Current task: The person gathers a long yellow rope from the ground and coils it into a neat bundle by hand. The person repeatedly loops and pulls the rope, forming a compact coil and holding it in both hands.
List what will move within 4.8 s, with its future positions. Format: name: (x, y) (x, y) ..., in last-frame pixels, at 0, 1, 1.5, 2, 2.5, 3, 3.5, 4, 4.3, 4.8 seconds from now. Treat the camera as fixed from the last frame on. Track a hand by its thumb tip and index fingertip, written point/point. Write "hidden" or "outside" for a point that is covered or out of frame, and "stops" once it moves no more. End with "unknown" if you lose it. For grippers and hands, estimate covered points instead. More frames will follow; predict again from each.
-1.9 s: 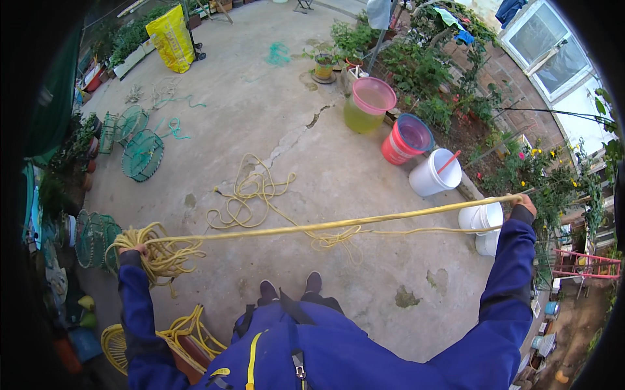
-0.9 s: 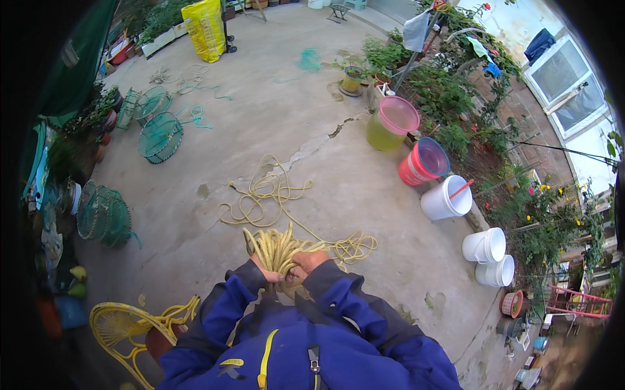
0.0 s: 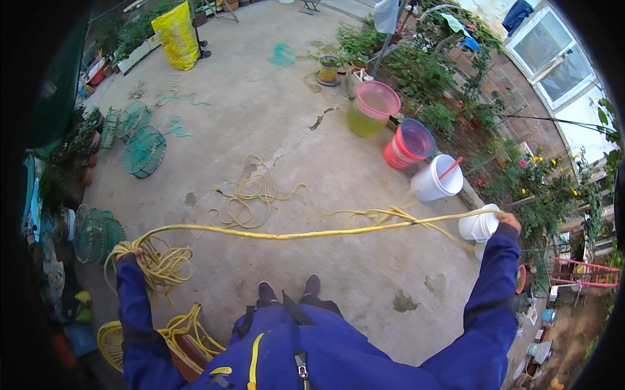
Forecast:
long yellow rope: (156, 259) (270, 258) (178, 216) (210, 259) (184, 255) (184, 263) (177, 258) (174, 249) (178, 256) (186, 258)
left hand: (140, 248)/(139, 248) (283, 286)/(284, 256) (186, 239)/(167, 218) (206, 275)/(187, 249) (189, 280)/(173, 255) (176, 279)/(157, 255) (170, 276)/(147, 256) (145, 268)/(126, 257) (134, 273)/(130, 265) (147, 260)/(148, 261)
right hand: (492, 214)/(495, 217) (282, 273)/(287, 271) (399, 236)/(398, 238) (395, 244)/(395, 245) (387, 267)/(392, 270) (417, 231)/(415, 234) (410, 236)/(414, 238) (413, 224)/(422, 219) (394, 238)/(398, 232) (368, 247)/(367, 261)

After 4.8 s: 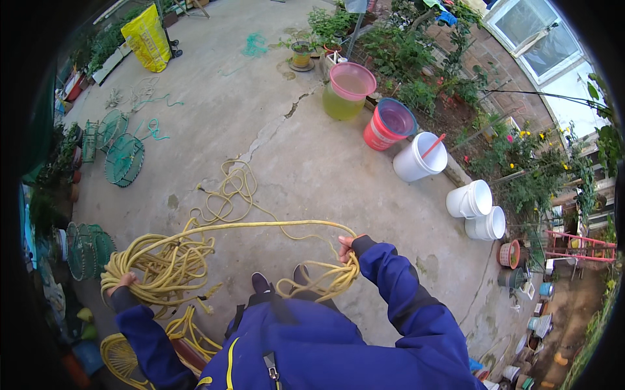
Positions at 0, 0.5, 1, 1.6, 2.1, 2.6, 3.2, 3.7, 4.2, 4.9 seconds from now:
long yellow rope: (159, 267) (172, 250) (223, 250) (217, 250) (207, 253) (164, 263) (172, 245) (162, 244) (129, 233) (148, 241)
left hand: (128, 272)/(129, 274) (159, 255)/(143, 240) (240, 269)/(220, 235) (221, 257)/(208, 241) (195, 249)/(181, 245) (151, 259)/(142, 252) (133, 276)/(127, 231) (99, 279)/(103, 240) (59, 252)/(66, 244) (141, 239)/(142, 234)
right hand: (341, 238)/(342, 252) (309, 239)/(312, 260) (240, 239)/(249, 246) (248, 275)/(245, 247) (411, 182)/(410, 181) (505, 206)/(506, 206) (269, 248)/(273, 229) (271, 249)/(271, 237) (374, 252)/(380, 253) (293, 268)/(293, 262)

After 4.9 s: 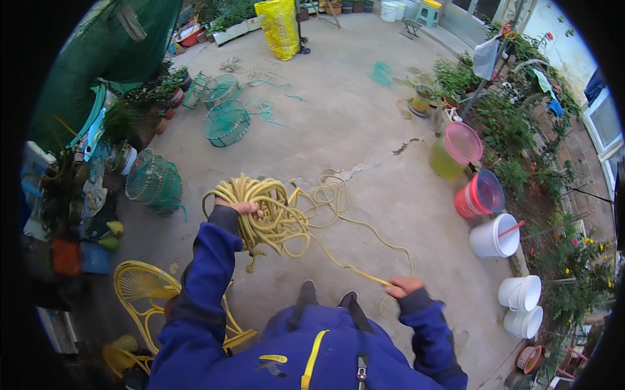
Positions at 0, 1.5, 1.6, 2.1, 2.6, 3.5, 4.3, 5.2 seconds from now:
long yellow rope: (262, 210) (225, 222) (232, 226) (312, 250) (311, 248) (220, 216) (323, 255) (268, 220)
left hand: (253, 205)/(254, 201) (205, 202)/(207, 209) (210, 210)/(213, 215) (312, 268)/(313, 242) (314, 269)/(316, 238) (192, 191)/(196, 194) (332, 280)/(335, 250) (248, 213)/(244, 203)
right hand: (386, 292)/(387, 287) (483, 305)/(489, 303) (457, 303)/(460, 298) (319, 275)/(323, 272) (391, 269)/(401, 268) (453, 300)/(458, 301) (340, 278)/(340, 273) (500, 277)/(503, 277)

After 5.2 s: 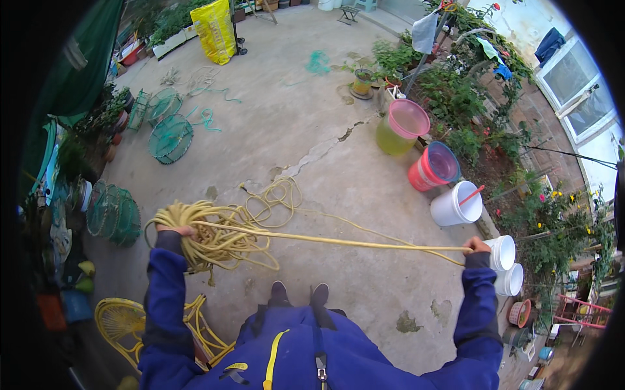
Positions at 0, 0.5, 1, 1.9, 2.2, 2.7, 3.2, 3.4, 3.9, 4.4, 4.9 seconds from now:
long yellow rope: (210, 234) (163, 256) (221, 260) (267, 249) (217, 244) (165, 249) (241, 251) (272, 254) (280, 258) (212, 221) (150, 233)
left hand: (192, 230)/(187, 220) (142, 236)/(143, 235) (212, 252)/(208, 245) (278, 278)/(275, 237) (195, 242)/(193, 235) (152, 229)/(147, 225) (233, 251)/(225, 236) (288, 283)/(281, 258) (301, 283)/(298, 251) (203, 231)/(189, 211) (115, 210)/(116, 212)
right hand: (465, 247)/(467, 247) (497, 260)/(495, 262) (299, 289)/(293, 276) (291, 271)/(303, 265) (398, 265)/(412, 262) (433, 271)/(439, 269) (310, 301)/(310, 297) (294, 287)/(300, 286) (297, 278)/(302, 276) (373, 262)/(383, 262) (423, 269)/(432, 269)

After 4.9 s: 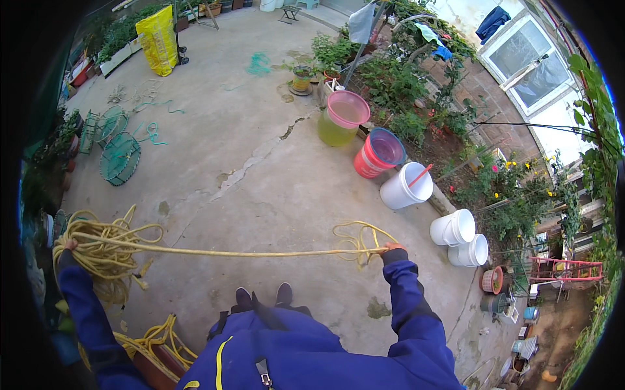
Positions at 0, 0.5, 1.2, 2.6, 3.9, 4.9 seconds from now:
long yellow rope: (104, 252) (131, 263) (120, 268) (241, 271) (237, 240) (146, 234)
left hand: (74, 236)/(75, 238) (92, 258)/(95, 257) (113, 256)/(107, 250) (233, 279)/(248, 262) (184, 249)/(204, 242) (101, 225)/(115, 221)
right hand: (377, 252)/(386, 251) (464, 208)/(463, 211) (482, 225)/(484, 226) (251, 255)/(250, 251) (320, 268)/(316, 254) (399, 281)/(402, 280)

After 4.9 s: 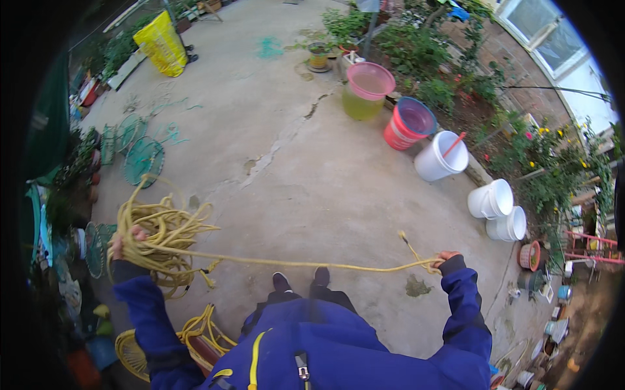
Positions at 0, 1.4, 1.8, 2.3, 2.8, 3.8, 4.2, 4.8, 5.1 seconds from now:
long yellow rope: (161, 240) (317, 258) (295, 252) (235, 232) (204, 239) (192, 257) (153, 282) (118, 298) (118, 272)
left hand: (118, 238)/(131, 232) (286, 262)/(309, 256) (253, 249)/(278, 237) (173, 236)/(198, 217) (137, 229)/(155, 218) (124, 239)/(134, 231) (100, 257)/(108, 249) (74, 270)/(81, 263) (70, 260)/(77, 255)
right hand: (435, 263)/(438, 262) (299, 269)/(307, 233) (359, 244)/(358, 234) (397, 253)/(401, 251) (404, 271)/(403, 264) (460, 233)/(461, 228) unknown

